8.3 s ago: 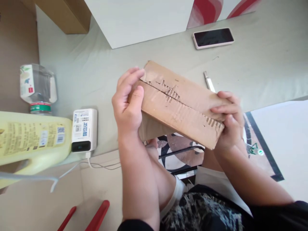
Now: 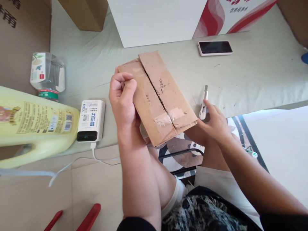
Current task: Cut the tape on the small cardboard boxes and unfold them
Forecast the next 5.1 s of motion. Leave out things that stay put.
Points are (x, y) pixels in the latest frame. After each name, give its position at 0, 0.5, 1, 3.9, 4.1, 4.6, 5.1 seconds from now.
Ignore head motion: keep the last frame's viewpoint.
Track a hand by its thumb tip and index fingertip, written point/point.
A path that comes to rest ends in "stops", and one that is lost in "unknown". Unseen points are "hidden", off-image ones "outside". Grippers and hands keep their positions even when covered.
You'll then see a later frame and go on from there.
small brown cardboard box: hidden (169, 99) hidden (167, 89) (173, 93) hidden hidden
right hand: (195, 118)/(201, 100) (186, 128)/(181, 124) (203, 124)/(211, 104) (223, 111)/(223, 114) (222, 113)/(227, 118) (239, 125)/(246, 126) (232, 125)/(242, 120)

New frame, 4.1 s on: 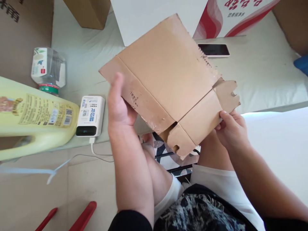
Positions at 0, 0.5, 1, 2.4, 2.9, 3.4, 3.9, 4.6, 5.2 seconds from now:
small brown cardboard box: (168, 85) (173, 115) (128, 125) outside outside stops
small brown cardboard box: (89, 13) (89, 13) (89, 13) (89, 13) (89, 13) (89, 13) (89, 13) (160, 73) (194, 67)
left hand: (116, 72)/(130, 76) (142, 76)/(142, 75) (132, 78)/(134, 75) (174, 66)/(184, 73) (169, 64)/(178, 71) (137, 70)/(145, 78) (109, 77)/(116, 82) (71, 85)/(81, 72) (140, 64)/(146, 66)
right hand: (217, 111)/(222, 116) (232, 122)/(239, 124) (225, 123)/(235, 118) outside/(304, 25) (267, 35)/(271, 26) unknown

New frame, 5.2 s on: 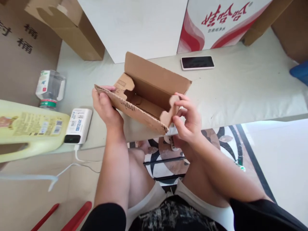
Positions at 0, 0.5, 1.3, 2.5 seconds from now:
small brown cardboard box: (144, 95) (151, 104) (154, 106) (145, 100)
left hand: (98, 93)/(112, 91) (120, 108)/(117, 110) (123, 106)/(129, 100) (115, 108)/(126, 98)

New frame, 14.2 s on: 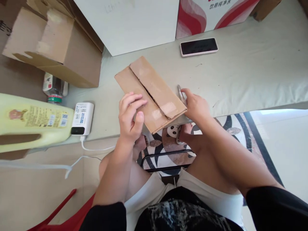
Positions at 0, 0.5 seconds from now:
white utility knife: (182, 96) (232, 92)
left hand: (142, 114)/(147, 104) (146, 121)/(149, 105)
right hand: (182, 103)/(180, 92) (204, 79)/(202, 82)

